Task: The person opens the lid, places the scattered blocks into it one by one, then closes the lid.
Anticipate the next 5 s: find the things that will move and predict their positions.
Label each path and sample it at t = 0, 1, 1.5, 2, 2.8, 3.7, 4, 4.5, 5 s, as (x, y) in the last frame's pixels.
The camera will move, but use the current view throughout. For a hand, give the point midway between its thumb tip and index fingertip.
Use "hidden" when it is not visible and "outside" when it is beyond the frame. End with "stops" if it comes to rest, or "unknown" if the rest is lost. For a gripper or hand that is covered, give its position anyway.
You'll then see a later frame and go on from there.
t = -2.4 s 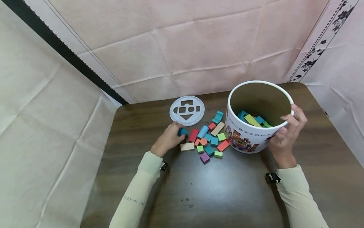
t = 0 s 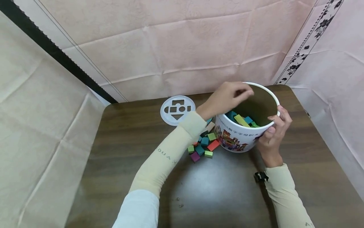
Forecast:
large red rectangular block: hidden (184, 135) (182, 135) (186, 126) (229, 98) (235, 116) (236, 120) stops
left hand: (250, 96) (185, 137) (183, 139) (189, 128) (228, 98) (240, 121) (250, 106) (204, 121) (179, 149)

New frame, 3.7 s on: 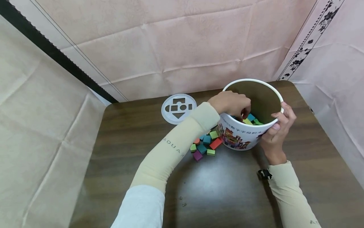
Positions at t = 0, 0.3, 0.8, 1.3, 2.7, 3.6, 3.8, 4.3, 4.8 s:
plain wooden rectangular block: (180, 148) (180, 148) (180, 148) (181, 148) (225, 105) hidden hidden hidden hidden
left hand: (244, 119) (254, 104) (206, 120) (181, 149) (225, 103) (246, 115) (252, 110) (235, 99) (206, 126)

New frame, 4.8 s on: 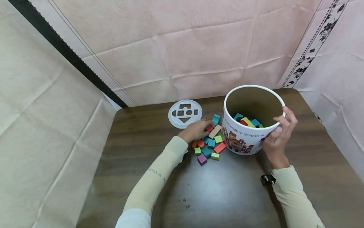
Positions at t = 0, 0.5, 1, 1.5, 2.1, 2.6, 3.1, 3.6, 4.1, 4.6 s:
small red block: (209, 128) (206, 128) (205, 120) (211, 103) (243, 106) hidden hidden hidden hidden hidden
left hand: (211, 129) (209, 130) (210, 121) (216, 104) (246, 106) (245, 122) (251, 120) (233, 82) (217, 119) (214, 120)

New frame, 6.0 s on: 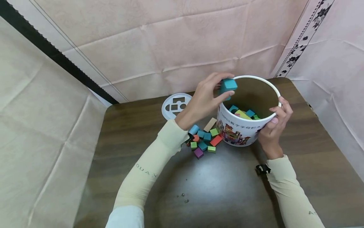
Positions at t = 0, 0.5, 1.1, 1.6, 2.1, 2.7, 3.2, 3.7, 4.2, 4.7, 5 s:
teal arch block: (229, 87) (245, 102) hidden hidden hidden hidden hidden hidden hidden hidden hidden
light blue cylinder block: (194, 130) (194, 130) (194, 130) (194, 130) (196, 128) (195, 125) (199, 115) (218, 94) (242, 96) (240, 104) (238, 109)
left hand: (232, 85) (248, 105) (249, 103) (218, 99) (194, 130) (194, 130) (202, 115) (221, 95) (243, 97) (240, 110) (251, 101)

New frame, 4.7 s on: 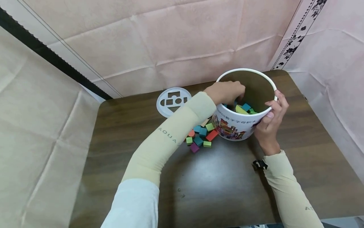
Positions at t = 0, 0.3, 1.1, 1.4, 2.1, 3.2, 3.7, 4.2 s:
small orange block: (184, 136) (184, 136) (184, 136) (183, 135) (182, 134) (204, 94) (231, 94) hidden
left hand: (237, 105) (248, 95) (188, 125) (184, 136) (183, 137) (207, 96) (233, 95) (236, 113)

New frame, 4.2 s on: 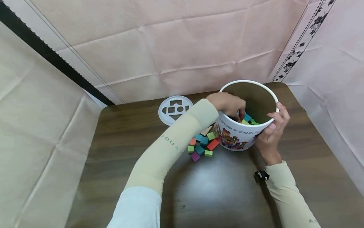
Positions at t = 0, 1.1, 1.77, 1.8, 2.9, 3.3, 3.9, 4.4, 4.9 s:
light green cube block: (191, 149) (191, 149) (188, 150) (187, 150) (200, 127) (214, 105) (242, 101) hidden hidden
left hand: (240, 122) (195, 139) (189, 153) (189, 154) (202, 128) (217, 106) (244, 104) (241, 119) (244, 103)

